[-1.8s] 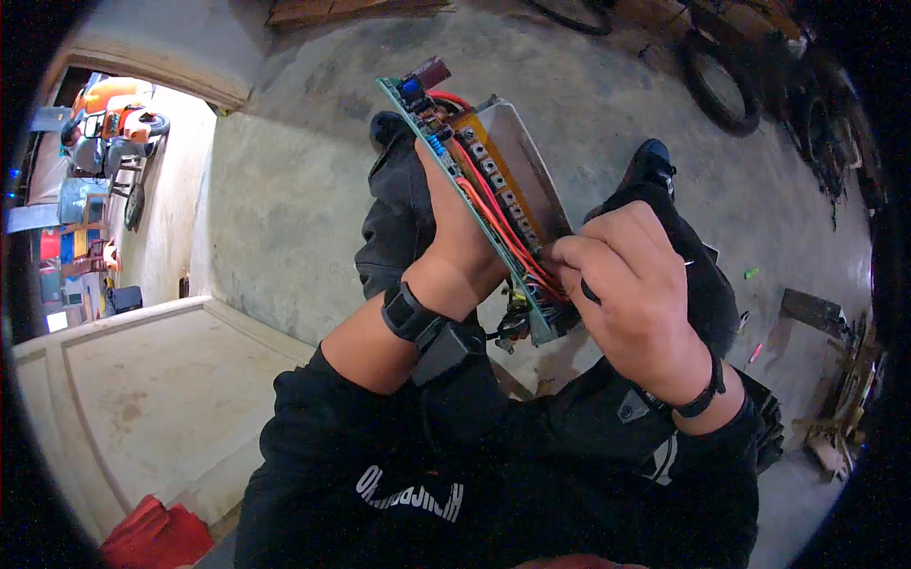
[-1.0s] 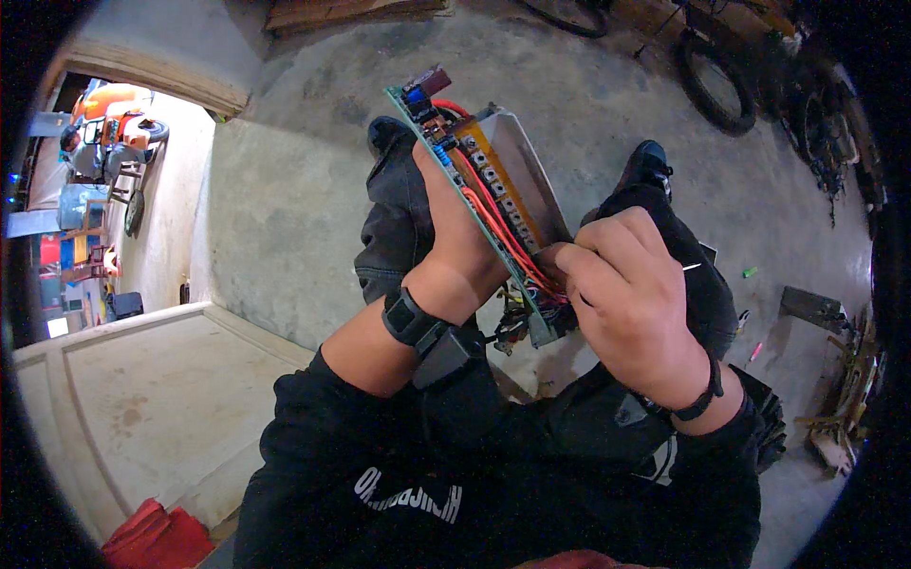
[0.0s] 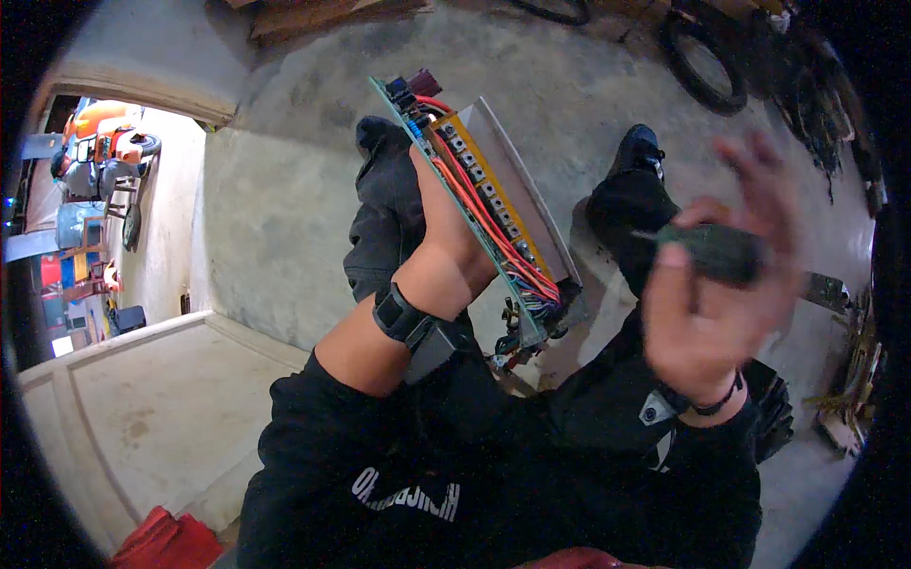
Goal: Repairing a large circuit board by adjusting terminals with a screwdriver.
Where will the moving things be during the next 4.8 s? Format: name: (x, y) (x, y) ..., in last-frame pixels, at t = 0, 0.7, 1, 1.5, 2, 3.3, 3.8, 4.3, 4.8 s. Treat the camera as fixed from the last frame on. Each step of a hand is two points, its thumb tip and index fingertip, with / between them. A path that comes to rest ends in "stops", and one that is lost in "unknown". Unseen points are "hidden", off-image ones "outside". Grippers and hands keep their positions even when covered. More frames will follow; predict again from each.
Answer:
green circuit board with heatsink and wires: (480, 209) (492, 209) (493, 210) (497, 207) (499, 209) (493, 209) (498, 206) (496, 205) (491, 208)
green-handled screwdriver: (705, 252) (692, 254) (681, 253) (665, 333) (640, 296) (623, 319) (631, 331) (607, 310) (621, 315)
left hand: (419, 130)/(499, 137) (436, 126)/(511, 136) (440, 126)/(514, 137) (441, 126)/(514, 140) (437, 129)/(513, 137) (439, 131)/(514, 141) (452, 128)/(532, 143) (429, 122)/(510, 124) (427, 130)/(504, 135)
right hand: (678, 235)/(740, 177) (681, 295)/(796, 230) (673, 294)/(783, 224) (650, 414)/(747, 334) (651, 375)/(693, 361) (633, 405)/(656, 390) (612, 399)/(621, 394) (577, 387)/(603, 373) (584, 385)/(596, 308)

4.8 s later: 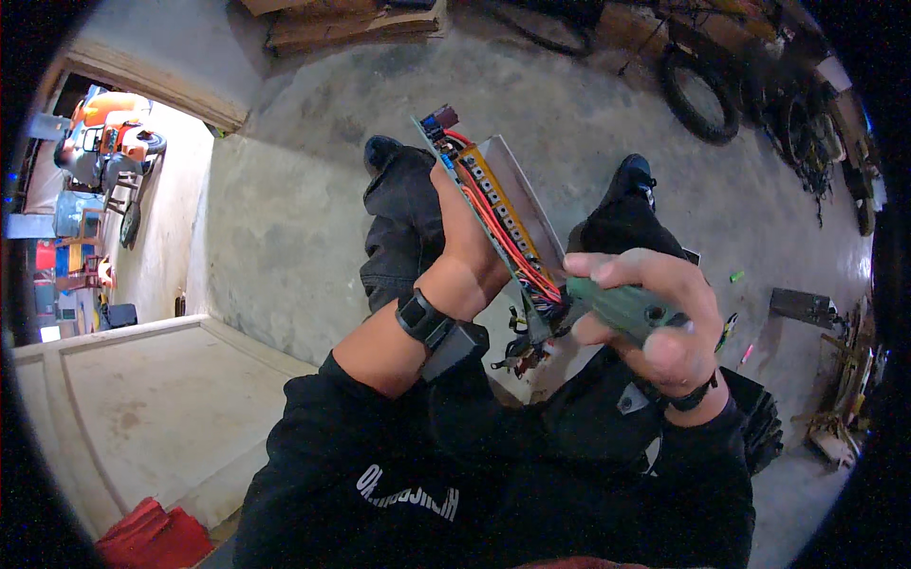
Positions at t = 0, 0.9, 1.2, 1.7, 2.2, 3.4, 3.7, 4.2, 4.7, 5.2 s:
green circuit board with heatsink and wires: (500, 225) (507, 226) (505, 225) (502, 226) (501, 222) (518, 241) (512, 238) (509, 237) (511, 234) (505, 228)
green-handled screwdriver: (618, 306) (591, 311) (607, 303) (598, 298) (607, 298) (613, 306) (577, 299) (577, 305) (577, 305) (568, 327)
left hand: (447, 150)/(515, 159) (451, 155)/(521, 165) (458, 152)/(530, 166) (451, 150)/(517, 167) (450, 156)/(517, 167) (471, 169)/(540, 188) (467, 166)/(548, 187) (463, 167)/(526, 177) (466, 165)/(531, 182) (457, 168)/(523, 180)
right hand: (587, 370)/(598, 297) (569, 342)/(585, 324) (567, 332)/(616, 304) (585, 337)/(570, 326) (570, 310)/(630, 272) (563, 298)/(609, 256) (566, 316)/(565, 298) (562, 334)/(552, 321) (561, 331)/(552, 305) (547, 373)/(539, 317)

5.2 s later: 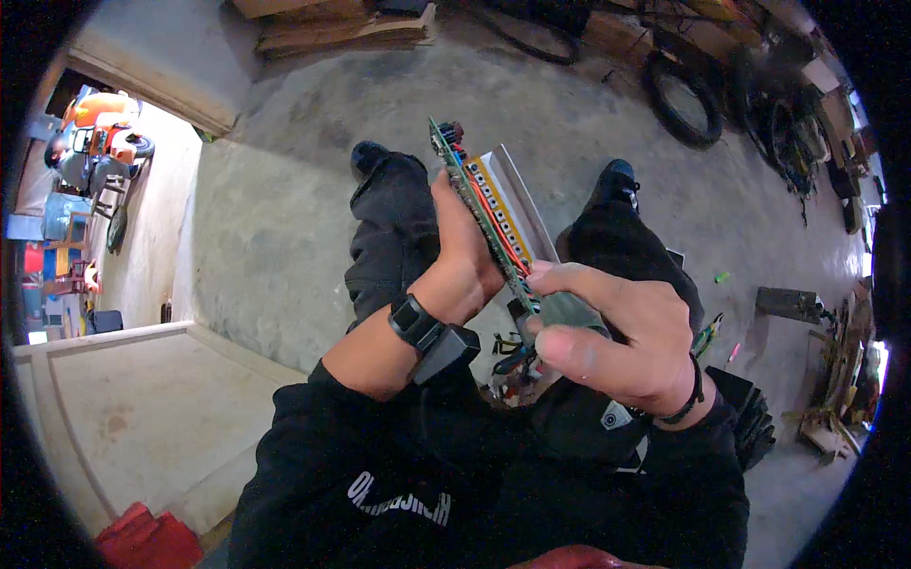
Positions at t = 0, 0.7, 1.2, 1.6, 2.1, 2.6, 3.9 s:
green circuit board with heatsink and wires: (495, 228) (496, 236) (480, 222) (473, 222) (455, 225) (427, 222) (459, 224)
green-handled screwdriver: (564, 314) (580, 324) (560, 339) (562, 334) (578, 309) (616, 170) hidden
left hand: (448, 169)/(513, 181) (449, 166)/(518, 176) (427, 155)/(485, 164) (419, 162)/(486, 164) (409, 169)/(468, 171) (406, 193)/(441, 190) (427, 167)/(475, 174)
right hand: (544, 362)/(536, 304) (556, 358)/(580, 351) (543, 390)/(524, 328) (542, 383)/(537, 287) (547, 323)/(620, 295) (602, 104)/(603, 98) (509, 266)/(513, 272)

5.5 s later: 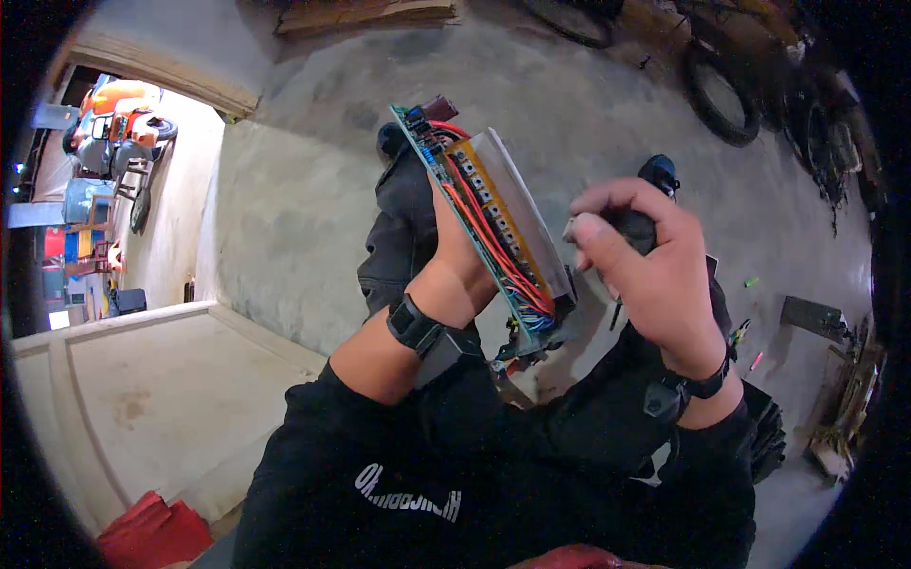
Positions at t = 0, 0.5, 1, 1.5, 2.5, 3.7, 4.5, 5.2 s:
green-handled screwdriver: (629, 239) (593, 267) (567, 279) (564, 272) hidden (654, 252) (615, 314) (628, 287)
small metal screw: (569, 229) (530, 255) hidden hidden hidden hidden hidden hidden
left hand: (454, 158)/(507, 165) (429, 149)/(492, 153) (422, 149)/(504, 154) (419, 150)/(499, 149) (435, 153)/(505, 156) (439, 152)/(504, 154) (439, 152)/(505, 158) (454, 149)/(521, 157)
right hand: (584, 225)/(579, 212) (548, 267)/(552, 241) (551, 278)/(551, 263) (555, 276)/(554, 262) (556, 276)/(539, 250) (618, 287)/(753, 215) (621, 345)/(675, 251) (670, 343)/(647, 244)

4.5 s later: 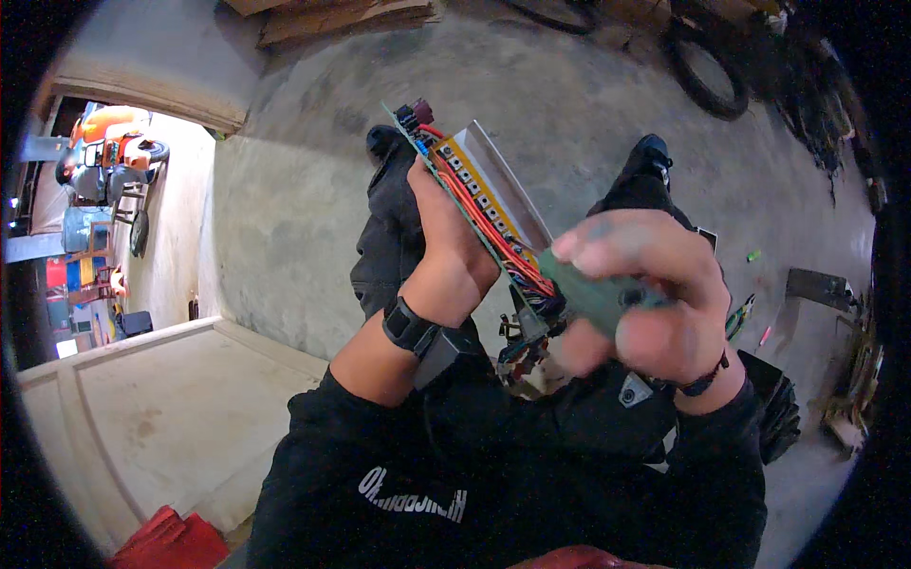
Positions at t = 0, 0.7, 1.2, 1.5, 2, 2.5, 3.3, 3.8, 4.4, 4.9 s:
green circuit board with heatsink and wires: (483, 215) (493, 218) (491, 219) (492, 220) (499, 220) (503, 224) (510, 222) (510, 227) (502, 224) (515, 230)
green-handled screwdriver: (598, 292) (612, 262) (603, 274) (603, 275) (606, 296) (591, 268) (598, 272) (595, 291) (583, 258) (622, 273)
left hand: (421, 147)/(488, 147) (436, 143)/(504, 144) (439, 143)/(512, 150) (442, 148)/(515, 153) (450, 150)/(519, 153) (452, 149)/(521, 152) (467, 153)/(554, 162) (467, 156)/(553, 163) (462, 154)/(537, 156) (473, 154)/(541, 166)
right hand: (610, 324)/(654, 217) (663, 319)/(629, 215) (632, 345)/(597, 232) (610, 353)/(584, 234) (591, 386)/(573, 272) (565, 339)/(579, 304) (576, 323)/(569, 243) (593, 360)/(556, 259) (548, 309)/(576, 275) (588, 329)/(615, 299)

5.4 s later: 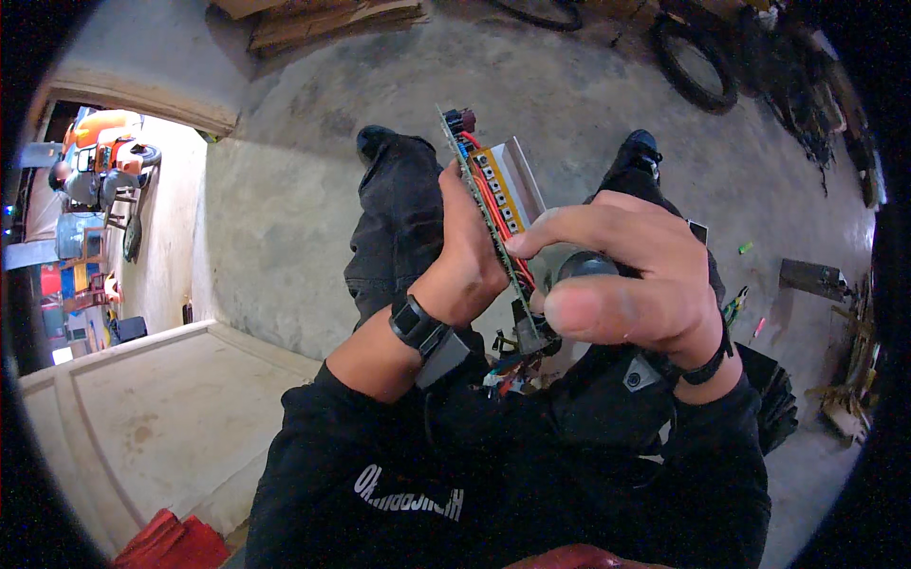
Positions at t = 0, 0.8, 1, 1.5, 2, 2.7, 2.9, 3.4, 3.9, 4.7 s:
green-handled screwdriver: (582, 269) (611, 265) (593, 256) (578, 233) (602, 255) (604, 254) (590, 290) (603, 276) (583, 263) (575, 279)
left hand: (456, 154)/(523, 158) (452, 154)/(517, 160) (461, 161)/(528, 169) (462, 158)/(533, 161) (460, 156)/(534, 174) (453, 155)/(516, 167) (453, 152)/(519, 160) (457, 164)/(525, 175) (452, 152)/(521, 160) (444, 157)/(512, 164)
right hand: (549, 328)/(539, 290) (591, 303)/(584, 267) (573, 325)/(594, 287) (547, 301)/(562, 247) (589, 296)/(581, 234) (549, 285)/(596, 204) (549, 331)/(554, 254) (578, 310)/(576, 304) (553, 293)/(576, 243) (546, 310)/(581, 240)

